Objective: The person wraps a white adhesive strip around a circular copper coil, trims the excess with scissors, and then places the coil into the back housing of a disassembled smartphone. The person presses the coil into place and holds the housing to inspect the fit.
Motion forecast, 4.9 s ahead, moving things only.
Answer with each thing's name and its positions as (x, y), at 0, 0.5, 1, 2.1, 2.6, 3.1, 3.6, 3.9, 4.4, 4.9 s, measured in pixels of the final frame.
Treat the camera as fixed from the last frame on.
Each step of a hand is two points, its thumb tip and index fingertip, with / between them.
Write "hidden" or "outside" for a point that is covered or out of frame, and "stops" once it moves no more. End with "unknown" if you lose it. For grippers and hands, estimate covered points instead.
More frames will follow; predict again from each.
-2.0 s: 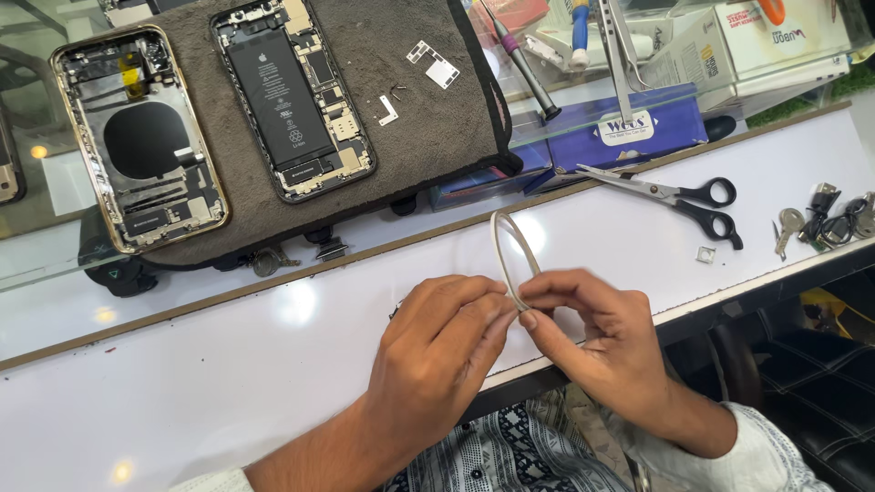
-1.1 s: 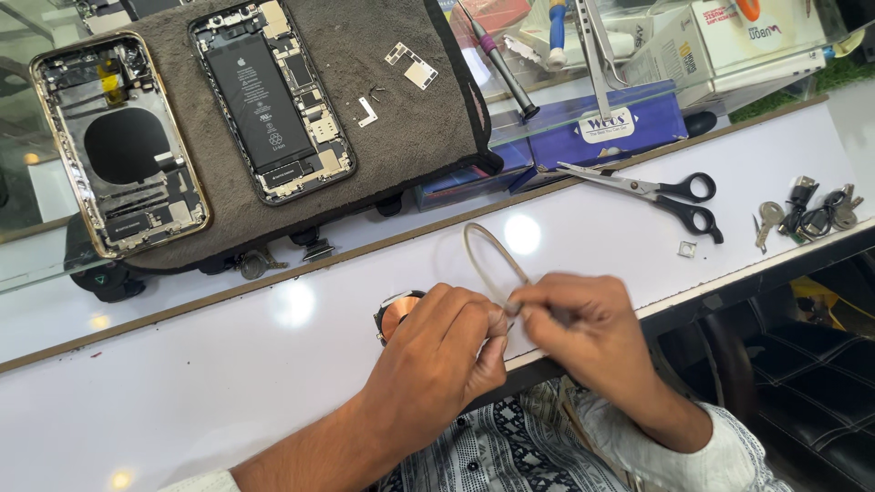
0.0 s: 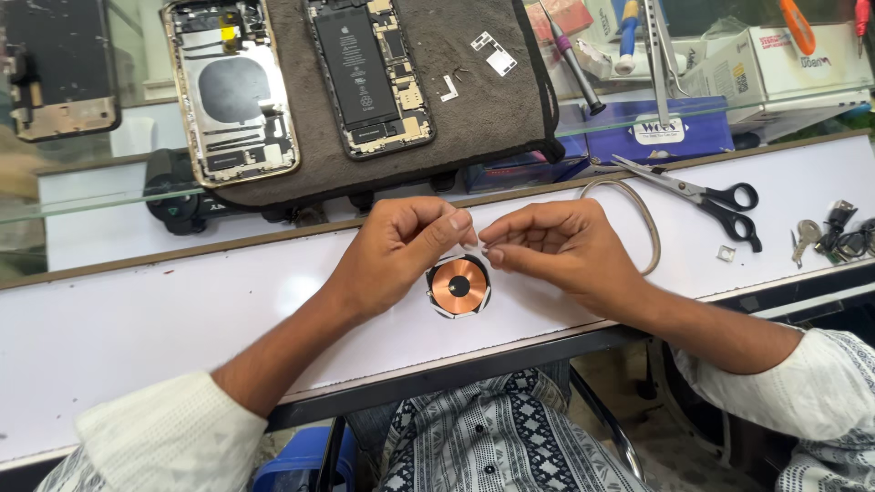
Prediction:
circular copper coil: (458, 286) (459, 281) (458, 283) (445, 238) stops
left hand: (461, 219)/(473, 247) (470, 274)/(470, 242) (463, 279)/(463, 253) (453, 221)/(428, 165) (456, 223)/(431, 166) (453, 224)/(429, 165) (452, 219)/(427, 166) (453, 217)/(425, 162) (453, 220)/(428, 164) (451, 213)/(430, 167)
right hand: (501, 257)/(486, 236) (518, 247)/(509, 231) (527, 247)/(519, 225) (477, 219)/(469, 195) (470, 220)/(464, 199) (469, 218)/(463, 196) (472, 218)/(466, 197) (478, 225)/(466, 206) stops

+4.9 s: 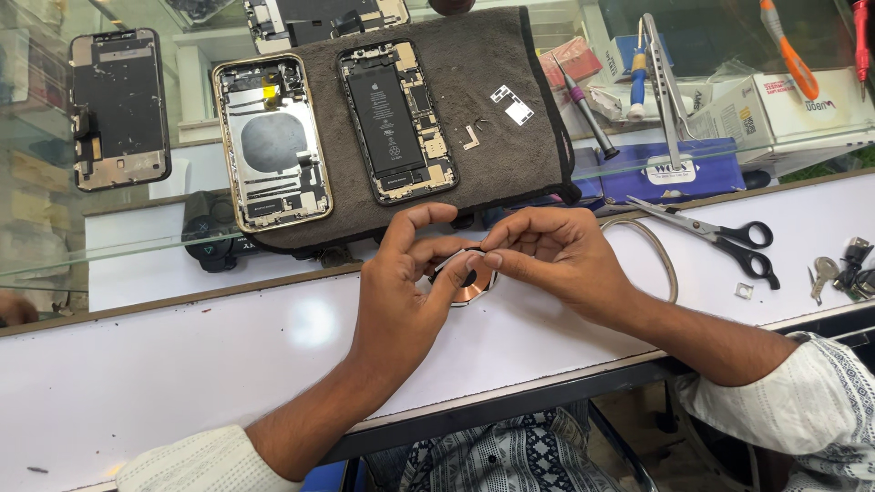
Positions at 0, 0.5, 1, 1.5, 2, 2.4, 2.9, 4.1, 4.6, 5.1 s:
right hand: (495, 262)/(486, 248) (498, 262)/(486, 249) (496, 264)/(487, 251) (495, 265)/(486, 251) (496, 266)/(491, 249) (495, 266)/(488, 250) (497, 269)/(486, 254) (497, 271)/(490, 266) (494, 279)/(490, 276) (495, 279)/(485, 270)

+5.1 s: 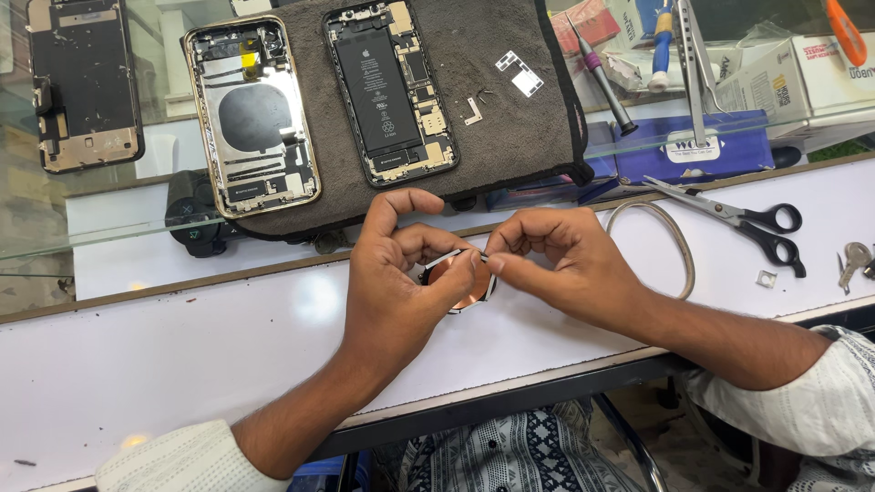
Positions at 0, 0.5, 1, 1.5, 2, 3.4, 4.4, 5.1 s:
circular copper coil: (459, 280) (460, 281) (464, 284) (489, 285) (482, 289) (490, 309) (491, 313) (495, 317)
black-handled scissors: (731, 215) (731, 215) (731, 215) (744, 218) (815, 212) (544, 321) (541, 324) (554, 321)
left hand: (472, 257)/(439, 207) (482, 264)/(449, 209) (476, 261)/(455, 213) (487, 263)/(457, 207) (488, 273)/(465, 206) (493, 285)/(474, 215) (498, 291)/(476, 217) (500, 293)/(477, 212)
right hand: (499, 267)/(489, 257) (491, 267)/(485, 266) (784, 213)/(781, 182) (792, 244)/(772, 198) (859, 233)/(851, 189) (594, 408)/(550, 334) (593, 403)/(553, 320) (591, 405)/(557, 352)

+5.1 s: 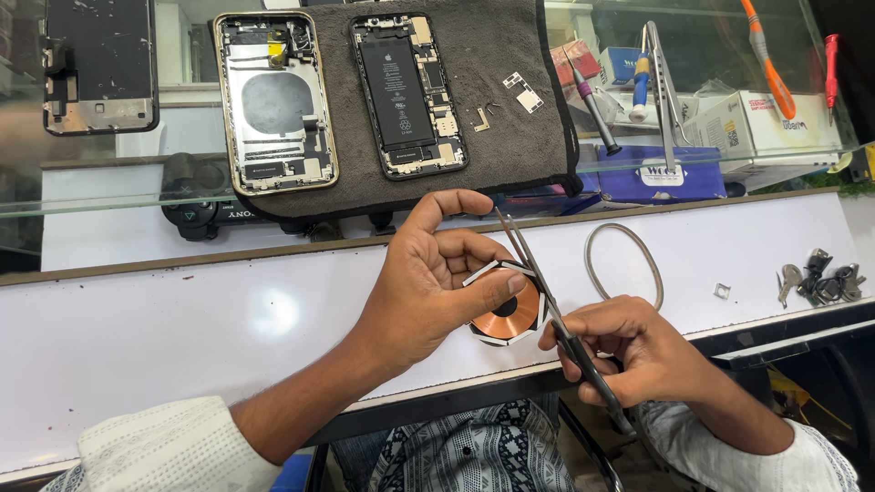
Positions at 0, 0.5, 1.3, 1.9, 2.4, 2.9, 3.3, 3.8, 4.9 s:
circular copper coil: (505, 303) (504, 301) (502, 295) (507, 291) (515, 254) (509, 263) (511, 267) (505, 271) (515, 261)
black-handled scissors: (555, 312) (586, 292) (568, 287) stops
left hand: (513, 279)/(491, 208) (514, 279)/(492, 209) (511, 279)/(494, 211) (512, 283)/(492, 213) (500, 254)/(473, 198) (498, 258)/(476, 202) (502, 259)/(477, 199) (498, 260)/(474, 205) (500, 266)/(479, 207)
right hand: (581, 397)/(547, 351) (590, 358)/(565, 312) (643, 298)/(614, 274) (536, 301)/(525, 270) (536, 231)/(538, 235) (525, 244)/(524, 240) (525, 243)/(520, 242) (512, 261)/(504, 251) (511, 257)/(502, 250)

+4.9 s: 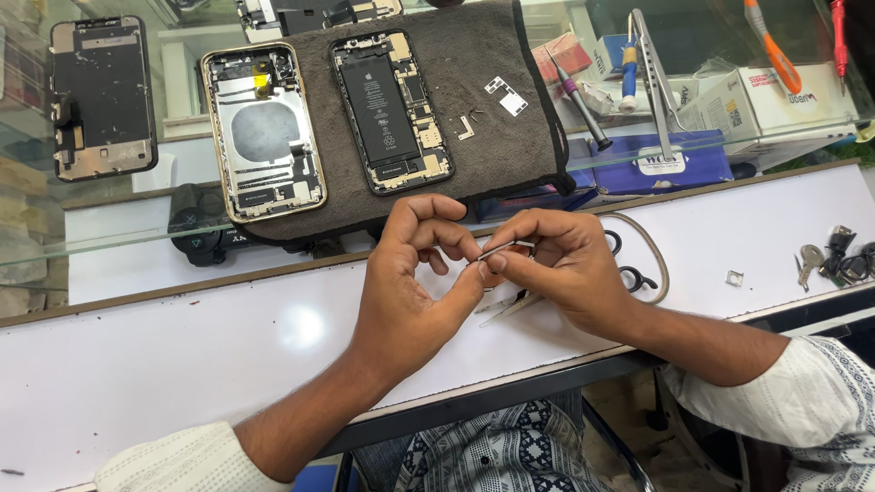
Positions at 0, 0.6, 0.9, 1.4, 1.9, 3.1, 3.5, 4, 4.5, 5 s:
circular copper coil: (503, 264) (505, 255) (515, 234) (515, 244) (515, 249) (519, 239) (520, 248) (515, 258) (514, 247) (516, 238)
left hand: (487, 271)/(461, 215) (480, 251)/(460, 206) (493, 267)/(461, 207) (479, 258)/(450, 207) (475, 259)/(448, 206) (471, 255)/(437, 207) (478, 262)/(454, 218) (477, 277)/(464, 217) (476, 268)/(452, 210) (476, 260)/(452, 210)
right hand: (501, 260)/(492, 253) (508, 246)/(498, 235) (527, 211)/(521, 205) (501, 257)/(502, 227) (495, 266)/(483, 250) (505, 254)/(493, 244) (502, 265)/(490, 248) (496, 274)/(484, 261) (496, 272)/(483, 255) (505, 247)/(491, 237)

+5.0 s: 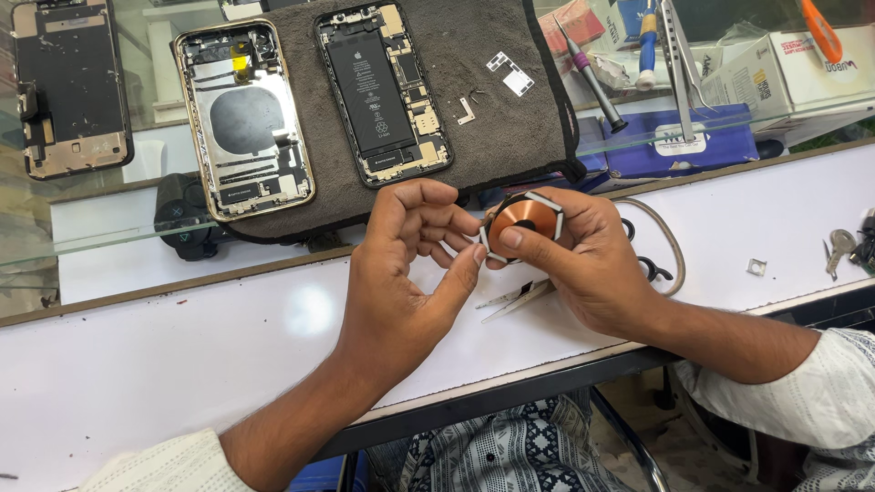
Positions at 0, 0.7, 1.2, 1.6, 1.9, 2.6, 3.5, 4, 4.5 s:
circular copper coil: (524, 227) (505, 242) (493, 257) (491, 252) (488, 254) (488, 254) (496, 262) (497, 263) (488, 263)
left hand: (480, 253)/(453, 198) (487, 252)/(461, 187) (479, 255)/(466, 205) (476, 251)/(438, 217) (482, 261)/(438, 227) (486, 266)/(442, 237) (483, 270)/(448, 244) (493, 274)/(452, 272) (510, 293)/(483, 293)
right hand: (511, 237)/(496, 226) (508, 243)/(523, 218) (500, 252)/(481, 234) (502, 271)/(483, 238) (504, 280)/(488, 251) (504, 281)/(488, 255) (504, 281)/(486, 255) (500, 281)/(504, 198) (492, 286)/(497, 194)

